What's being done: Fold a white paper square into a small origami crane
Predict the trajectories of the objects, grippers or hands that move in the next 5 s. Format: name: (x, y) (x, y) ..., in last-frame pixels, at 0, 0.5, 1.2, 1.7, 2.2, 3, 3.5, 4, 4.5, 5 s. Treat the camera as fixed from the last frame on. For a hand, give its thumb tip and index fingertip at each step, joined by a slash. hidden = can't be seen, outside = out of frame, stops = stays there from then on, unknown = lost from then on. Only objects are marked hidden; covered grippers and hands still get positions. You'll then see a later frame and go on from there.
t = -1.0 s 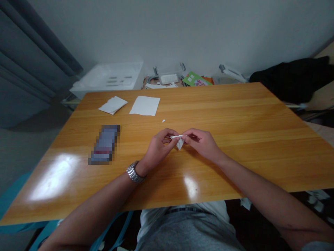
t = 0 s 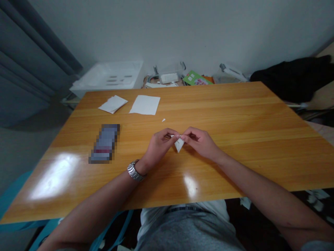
left hand: (180, 136)/(178, 137) (178, 134)/(176, 137) (177, 134)/(177, 136) (175, 133)/(174, 136) (175, 138)/(172, 129) (178, 145)/(180, 134) (179, 146)/(180, 133) (177, 139)/(175, 141) (175, 142)/(178, 134) (175, 142)/(179, 134)
right hand: (181, 137)/(183, 141) (182, 136)/(183, 140) (184, 134)/(184, 140) (181, 141)/(179, 132) (183, 136)/(182, 136) (185, 132)/(185, 134) (185, 134)/(183, 134) (185, 138)/(180, 136) (185, 136)/(183, 137) (186, 141)/(187, 140)

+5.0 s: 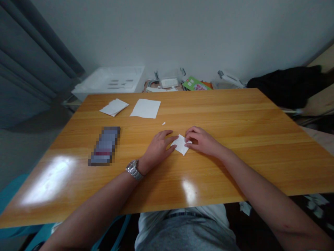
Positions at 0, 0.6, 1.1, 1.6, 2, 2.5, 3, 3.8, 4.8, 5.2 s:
folded white origami paper: (181, 144) (181, 146) (180, 146) (179, 146) (180, 144) (180, 145) (180, 144) (180, 137) (182, 143) (179, 141)
left hand: (174, 146)/(179, 137) (173, 145)/(180, 138) (173, 145)/(180, 138) (174, 145)/(179, 138) (180, 147)/(178, 140) (175, 145)/(177, 141) (174, 142)/(176, 141) (175, 136)/(173, 132) (176, 140)/(177, 135) (178, 136)/(178, 137)
right hand: (186, 145)/(187, 143) (185, 153)/(182, 149) (184, 153)/(182, 150) (184, 150)/(184, 152) (185, 141)/(185, 143) (182, 149)/(181, 142) (184, 142)/(181, 140) (181, 139)/(180, 135) (187, 142)/(184, 140) (185, 139)/(180, 138)

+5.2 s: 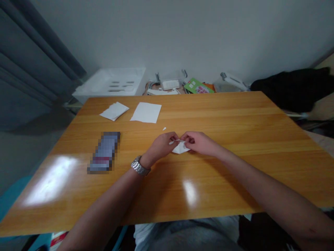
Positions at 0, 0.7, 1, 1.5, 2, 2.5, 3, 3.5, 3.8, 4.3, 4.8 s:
folded white origami paper: (181, 147) (183, 147) (183, 147) (182, 146) (183, 154) (184, 154) (184, 157) (182, 160) (181, 160) (186, 148) (185, 157)
left hand: (179, 142)/(179, 143) (179, 148)/(182, 142) (178, 148)/(182, 142) (175, 146)/(178, 142) (182, 147)/(180, 144) (182, 147)/(178, 150) (183, 149)/(181, 151) (184, 151)/(181, 153) (183, 151)/(181, 153) (183, 151)/(181, 141) (178, 151)/(183, 148)
right hand: (186, 145)/(182, 143) (189, 146)/(184, 143) (188, 146)/(185, 143) (187, 146)/(185, 145) (186, 149)/(185, 150) (187, 148)/(187, 146) (186, 149)/(186, 150) (186, 150)/(186, 154) (189, 149)/(187, 156) (194, 140)/(190, 143) (186, 151)/(186, 152)

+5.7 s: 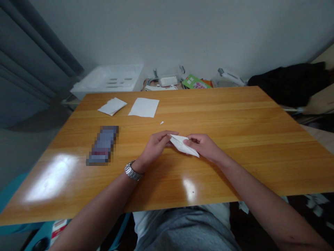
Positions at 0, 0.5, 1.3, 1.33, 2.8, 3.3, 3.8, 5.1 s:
folded white origami paper: (184, 145) (184, 146) (185, 144) (185, 144) (185, 152) (185, 145) (185, 139) (180, 144)
left hand: (172, 135)/(178, 135) (177, 138)/(179, 137) (174, 134)/(173, 138) (174, 134)/(173, 137) (183, 146)/(182, 147) (178, 142)/(177, 145) (176, 141)/(176, 142) (177, 139)/(175, 139)
right hand: (183, 141)/(185, 147) (183, 142)/(185, 148) (185, 140)/(187, 146) (185, 140)/(187, 146) (183, 147)/(184, 150) (187, 141)/(187, 144) (194, 135)/(192, 138) (187, 139)/(188, 138)

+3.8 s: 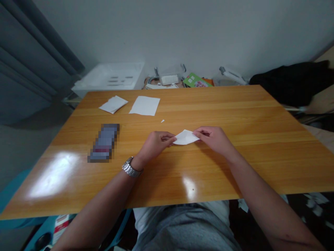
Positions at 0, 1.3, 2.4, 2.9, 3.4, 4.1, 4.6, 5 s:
folded white origami paper: (186, 137) (180, 142) (183, 143) (184, 142) (184, 141) (183, 139) (182, 143) (182, 142)
right hand: (195, 133)/(193, 136) (187, 138)/(188, 136) (187, 139)/(181, 138) (187, 140)/(180, 138) (186, 137)/(182, 137) (186, 139)/(183, 136) (184, 141)/(183, 140) (187, 136)/(186, 138)

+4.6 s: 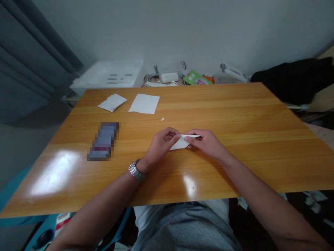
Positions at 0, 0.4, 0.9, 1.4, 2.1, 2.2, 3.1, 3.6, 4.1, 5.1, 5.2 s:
right hand: (184, 139)/(183, 139) (187, 135)/(186, 136) (186, 135)/(186, 138) (189, 131)/(187, 133) (193, 127)/(188, 129) (192, 129)/(188, 130) (191, 129)/(190, 132) (186, 136)/(187, 138) (187, 134)/(187, 137) (183, 140)/(182, 143) (185, 137)/(184, 140)

